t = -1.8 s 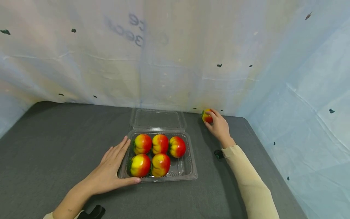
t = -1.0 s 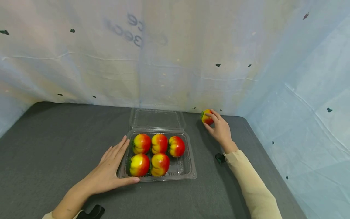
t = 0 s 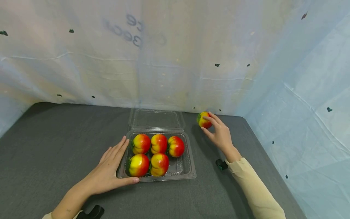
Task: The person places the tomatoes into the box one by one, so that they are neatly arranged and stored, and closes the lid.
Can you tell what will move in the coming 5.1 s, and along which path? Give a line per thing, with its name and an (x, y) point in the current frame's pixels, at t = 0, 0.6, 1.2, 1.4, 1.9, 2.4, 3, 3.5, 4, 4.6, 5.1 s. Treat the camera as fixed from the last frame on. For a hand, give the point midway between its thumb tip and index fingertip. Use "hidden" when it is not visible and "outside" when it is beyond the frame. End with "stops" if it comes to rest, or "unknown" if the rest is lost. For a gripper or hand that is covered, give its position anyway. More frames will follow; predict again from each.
red and yellow tomato: (205, 120) (204, 124) (203, 127) (202, 128) (199, 131) (194, 137) (191, 143) (187, 151) (184, 158) (181, 162) (179, 163)
right hand: (201, 123) (202, 128) (201, 132) (201, 133) (198, 137) (195, 144) (192, 149) (189, 155) (185, 160) (179, 164) (177, 163)

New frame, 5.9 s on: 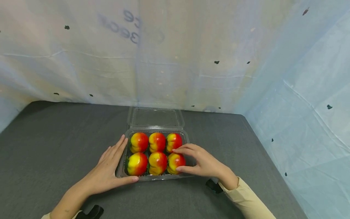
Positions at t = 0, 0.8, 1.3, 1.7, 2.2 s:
right hand: (173, 161) (183, 135) (183, 127) (183, 124) (180, 123)

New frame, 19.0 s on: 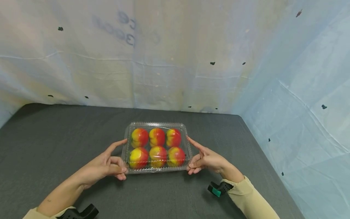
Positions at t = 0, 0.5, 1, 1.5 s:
left hand: (124, 153) (123, 153) (119, 149) (117, 146)
right hand: (186, 151) (188, 151) (191, 147) (192, 145)

